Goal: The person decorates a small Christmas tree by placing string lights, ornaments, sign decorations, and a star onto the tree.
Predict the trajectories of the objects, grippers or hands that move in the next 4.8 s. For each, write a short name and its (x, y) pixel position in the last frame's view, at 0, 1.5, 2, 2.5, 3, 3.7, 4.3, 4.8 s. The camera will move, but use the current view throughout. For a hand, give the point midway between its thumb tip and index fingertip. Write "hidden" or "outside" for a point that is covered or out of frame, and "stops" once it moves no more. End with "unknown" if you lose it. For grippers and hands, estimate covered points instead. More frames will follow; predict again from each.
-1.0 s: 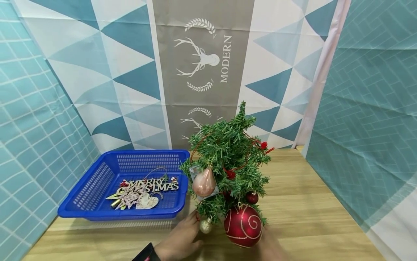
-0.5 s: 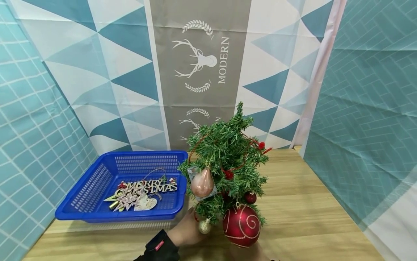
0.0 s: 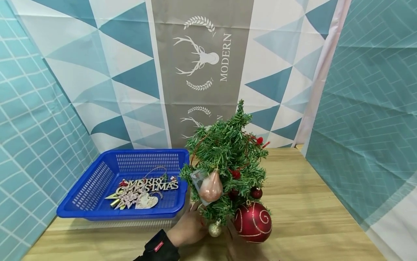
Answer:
left hand: (201, 234) (203, 234) (202, 229) (204, 231) (205, 230) (202, 232) (205, 248) (211, 242)

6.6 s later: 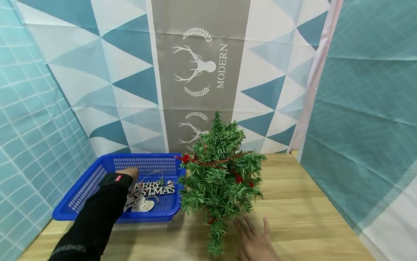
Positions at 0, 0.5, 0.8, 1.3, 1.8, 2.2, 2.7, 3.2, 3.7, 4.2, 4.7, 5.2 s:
pink snowflake ornament: (132, 201) (132, 201) (137, 198) (124, 200) (121, 202) (123, 199) (134, 185) (144, 194) (156, 216) outside outside outside
right hand: (233, 238) (235, 242) (237, 243) (232, 243) (230, 242) (230, 242) (230, 241) (230, 241) (234, 243) (213, 258) outside (235, 253)

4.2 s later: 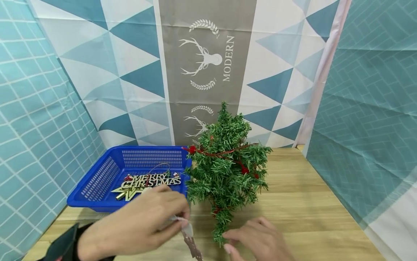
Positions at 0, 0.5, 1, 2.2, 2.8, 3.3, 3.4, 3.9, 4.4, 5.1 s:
pink snowflake ornament: (193, 248) (211, 257) (236, 258) (244, 213) (242, 216) stops
left hand: (184, 225) (208, 253) (226, 234) (227, 179) (222, 194) (173, 189) (162, 184) (140, 160) (142, 165) (157, 188)
right hand: (219, 245) (212, 258) (240, 240) (247, 178) (248, 187) (273, 186) (274, 188) (271, 196) (270, 200) (277, 204)

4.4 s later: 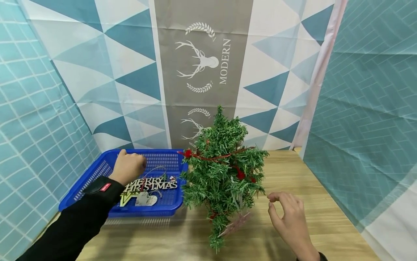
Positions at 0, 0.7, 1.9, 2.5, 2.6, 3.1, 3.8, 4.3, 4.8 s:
wooden heart ornament: (146, 199) (146, 199) (154, 195) (152, 193) (151, 194) (162, 207) (185, 244) (197, 259) (202, 255)
left hand: (137, 169) (153, 193) (149, 183) (147, 178) (147, 178) (156, 186) (183, 228) (202, 240) (205, 230)
right hand: (268, 204) (274, 208) (269, 209) (261, 208) (260, 208) (260, 209) (230, 225) (208, 242) (211, 230)

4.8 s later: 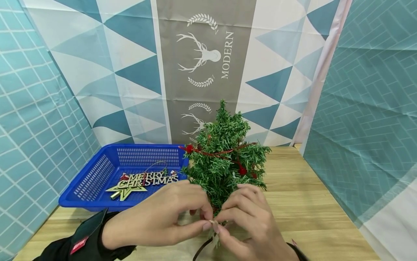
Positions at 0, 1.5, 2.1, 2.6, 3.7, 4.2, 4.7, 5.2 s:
wooden heart ornament: (205, 251) (219, 197) (217, 200) (268, 175) stops
left hand: (207, 226) (212, 163) (206, 172) (185, 203) (207, 223) (206, 223) (199, 230) (203, 231)
right hand: (213, 226) (227, 166) (230, 176) (269, 199) (220, 246) (223, 248) (213, 241) (225, 238)

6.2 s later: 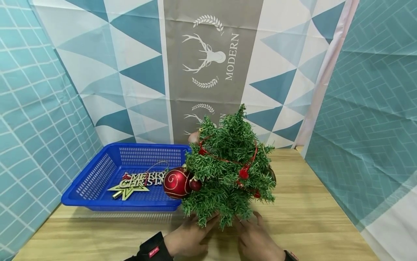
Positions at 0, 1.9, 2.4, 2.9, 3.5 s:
Merry Christmas sign: (150, 179) (150, 179) (149, 177) (142, 173) (130, 166)
right hand: (232, 231) (235, 244) (236, 243) (239, 244) (234, 242)

